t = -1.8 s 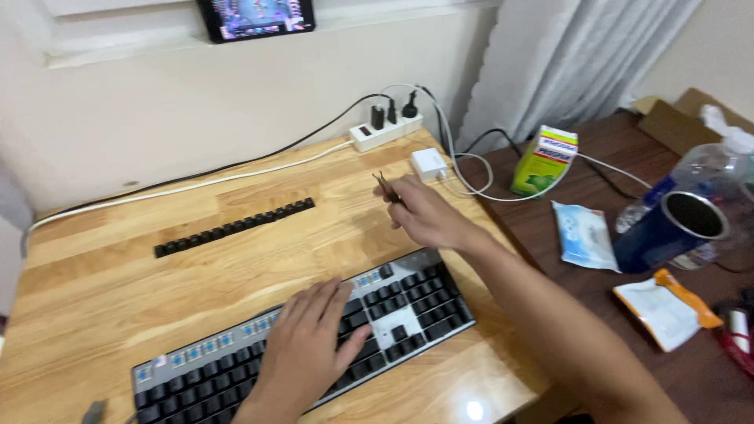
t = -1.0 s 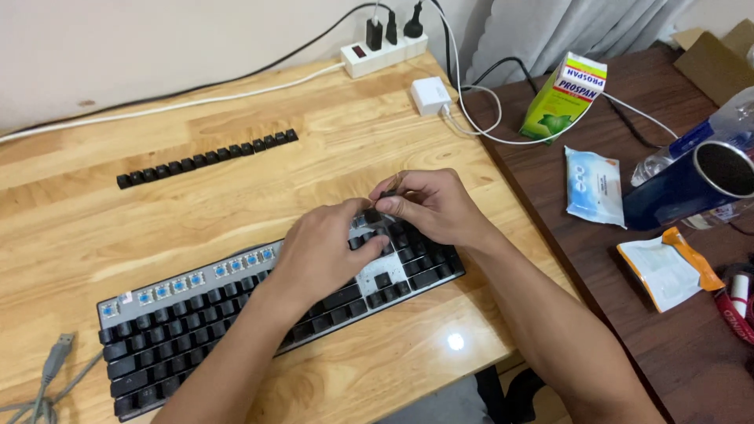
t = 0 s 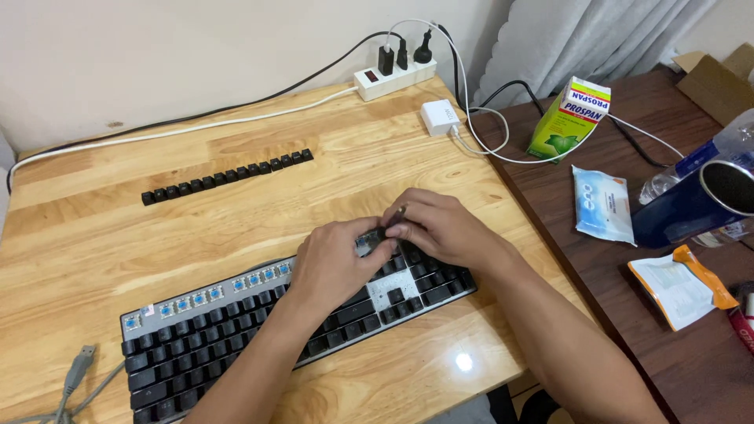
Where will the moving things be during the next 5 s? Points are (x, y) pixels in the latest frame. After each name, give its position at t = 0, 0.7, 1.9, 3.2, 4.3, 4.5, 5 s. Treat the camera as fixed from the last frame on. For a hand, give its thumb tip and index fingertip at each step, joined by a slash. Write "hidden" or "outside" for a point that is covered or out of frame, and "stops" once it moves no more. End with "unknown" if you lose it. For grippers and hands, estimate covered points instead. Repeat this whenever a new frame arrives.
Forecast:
wire keycap puller with black handle: (396, 218) (397, 223) (401, 200) (408, 233) (331, 147) (331, 146) (412, 134)
black keycap: (375, 238) (375, 238) (378, 237) (361, 225) (313, 153) stops
left hand: (391, 249)/(381, 226) (386, 244)/(384, 230) (386, 248)/(370, 210) (366, 236)/(361, 214) (378, 249)/(384, 239) stops
right hand: (387, 231)/(384, 224) (391, 224)/(385, 227) (389, 208)/(381, 216) (372, 229)/(368, 219) (321, 155)/(323, 153) (319, 155)/(324, 155) (385, 146)/(382, 118)

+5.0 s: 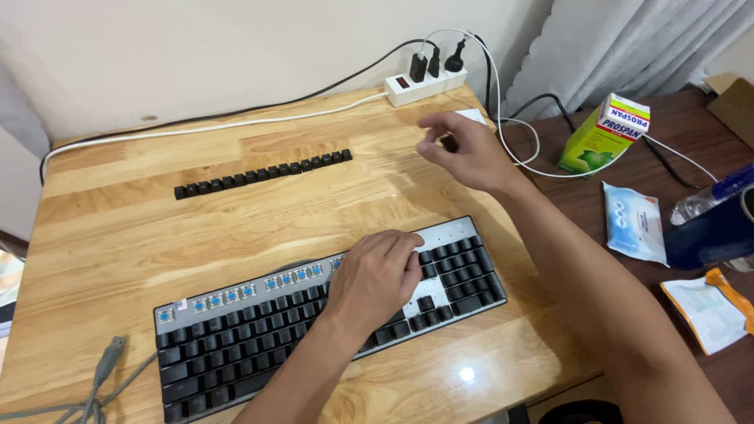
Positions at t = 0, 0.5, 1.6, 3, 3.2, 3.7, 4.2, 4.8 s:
wire keycap puller with black handle: (449, 143) (502, 162) (521, 227) (500, 230) (501, 229) (501, 216) (499, 232) (495, 213)
black keycap: (475, 241) (475, 241) (475, 241) (475, 241) (475, 241) (470, 235) (462, 251) (468, 253)
left hand: (413, 255)/(420, 244) (368, 269)/(347, 244) (479, 322)/(449, 225) (480, 323)/(450, 225) (481, 322)/(451, 226) (495, 294)/(450, 226) (475, 261)/(466, 228) (478, 262)/(484, 231)
right hand: (421, 153)/(419, 125) (495, 165)/(477, 168) (499, 234)/(494, 229) (493, 236)/(482, 234) (492, 232)/(483, 231) (489, 225)/(478, 221) (484, 243)/(474, 241) (482, 233)/(478, 224)

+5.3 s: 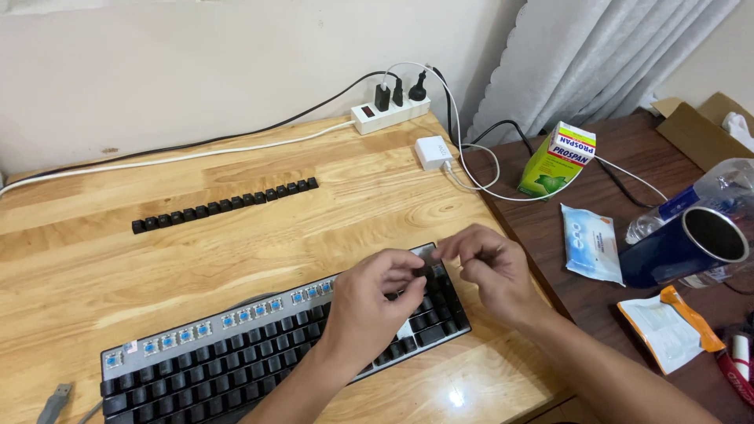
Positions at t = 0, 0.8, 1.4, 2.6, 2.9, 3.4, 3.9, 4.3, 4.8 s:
wire keycap puller with black handle: (447, 245) (444, 248) (443, 251) (469, 243) (464, 249) (450, 255) (445, 261) (439, 266) (443, 261)
black keycap: (421, 272) (386, 185) stops
left hand: (423, 283)/(421, 266) (382, 191)/(383, 179) (385, 190)/(381, 177) (414, 312)/(379, 250) stops
right hand: (461, 267)/(465, 271) (442, 255)/(440, 247) (444, 256)/(439, 247) (474, 232)/(466, 237) (470, 240)/(463, 243) (442, 263)/(439, 250) (431, 283)/(433, 255) (431, 276)/(427, 273) (435, 270)/(426, 269)

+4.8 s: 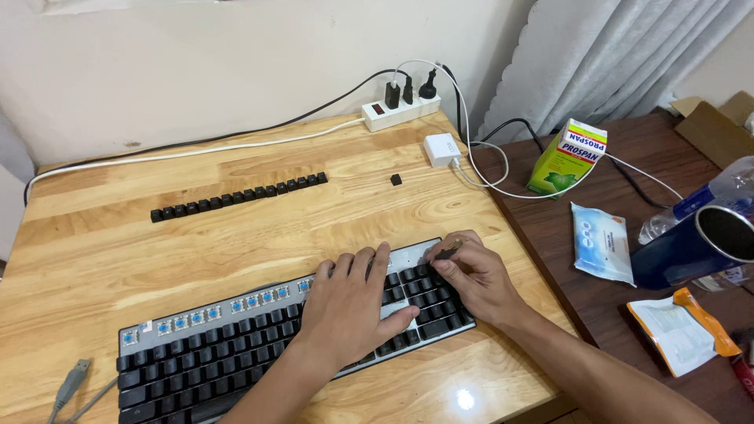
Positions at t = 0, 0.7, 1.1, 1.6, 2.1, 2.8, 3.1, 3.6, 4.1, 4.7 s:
wire keycap puller with black handle: (444, 254) (447, 243) (453, 238) (448, 251) (452, 242) (448, 220) (464, 207) (461, 205) (459, 205) (466, 207)
black keycap: (430, 267) (426, 262) (425, 261) (418, 270) (419, 264) (424, 272) (401, 210) (393, 192) (388, 180) (387, 181)
left hand: (417, 306)/(386, 244) (418, 304)/(386, 246) (427, 280)/(422, 251) (423, 282)/(420, 254) (421, 277)/(417, 247) (426, 279)/(433, 262) (411, 222)/(407, 207) (382, 187)/(383, 178) (382, 186)/(386, 176) (382, 187)/(379, 170)
right hand: (436, 263)/(427, 262) (435, 253)/(423, 254) (439, 253)/(429, 255) (423, 268)/(423, 269) (430, 257)/(428, 257) (433, 237)/(438, 240) (450, 221)/(459, 224) (446, 221)/(448, 220) (445, 224)/(446, 222) (453, 223)/(460, 207)

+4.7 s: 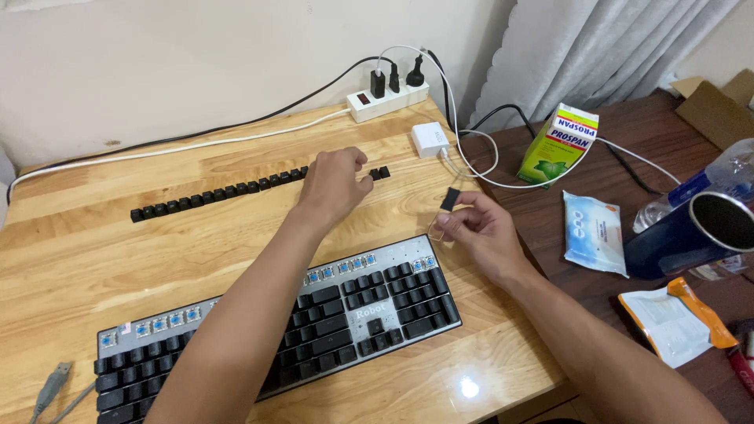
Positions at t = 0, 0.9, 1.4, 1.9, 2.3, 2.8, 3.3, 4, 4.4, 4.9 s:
wire keycap puller with black handle: (450, 199) (443, 224) (434, 235) (413, 253) (409, 259) (426, 266) (409, 273) (414, 272) (419, 249) (439, 223)
black keycap: (405, 269) (405, 269) (405, 269) (405, 269) (405, 269) (402, 268) (380, 283) (381, 283) (379, 286) (361, 233)
left hand: (365, 180)/(362, 162) (375, 296)/(382, 265) (375, 297)/(379, 265) (375, 299)/(378, 263) (375, 298)/(378, 264) (373, 297)/(377, 265) (394, 308)/(379, 271) (386, 298)/(370, 269) (384, 297)/(382, 273) (367, 283)/(372, 253)
right hand: (437, 216)/(444, 199) (438, 234)/(436, 227) (428, 248)/(427, 236) (400, 281)/(403, 249) (396, 272)/(395, 264) (411, 262)/(406, 258) (390, 284)/(386, 277) (393, 285)/(388, 278) (398, 274)/(397, 256) (416, 241)/(417, 226)

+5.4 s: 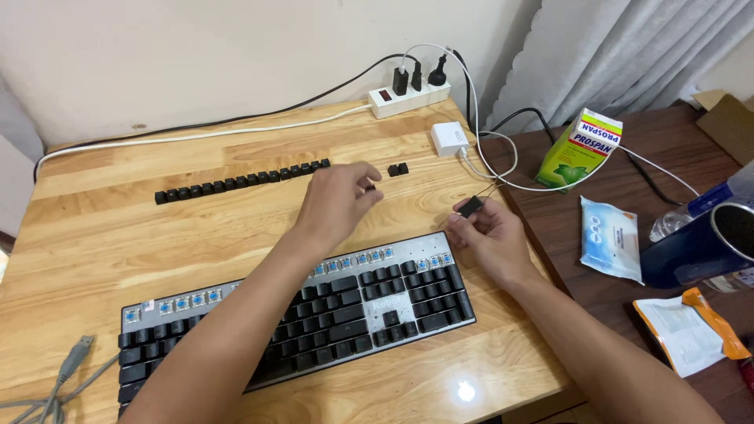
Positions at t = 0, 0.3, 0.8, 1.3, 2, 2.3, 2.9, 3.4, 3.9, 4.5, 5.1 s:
wire keycap puller with black handle: (469, 207) (469, 206) (467, 206) (469, 206) (448, 234) (441, 240) (415, 251) (406, 259) (415, 261) (418, 266) (429, 243)
black keycap: (370, 188) (381, 173) stops
black keycap: (409, 267) (409, 267) (409, 267) (409, 267) (409, 267) (409, 267) (409, 267) (409, 267) (409, 267) (393, 282) (400, 278)
left hand: (373, 198)/(381, 180) (377, 180)/(380, 162) (377, 179)/(379, 162) (381, 176)/(375, 146) (392, 288)/(394, 260) (392, 287)/(393, 260) (391, 287)/(392, 261) (391, 286)/(392, 261) (391, 286)/(393, 262) (405, 298)/(395, 262) (403, 296)/(396, 269)
right hand: (450, 216)/(455, 208) (449, 216)/(454, 208) (448, 217)/(452, 207) (450, 218)/(455, 207) (444, 238)/(433, 236) (436, 246)/(425, 244) (409, 274)/(412, 239) (402, 272)/(404, 255) (409, 266)/(409, 259) (406, 275)/(401, 272) (411, 261)/(406, 253)

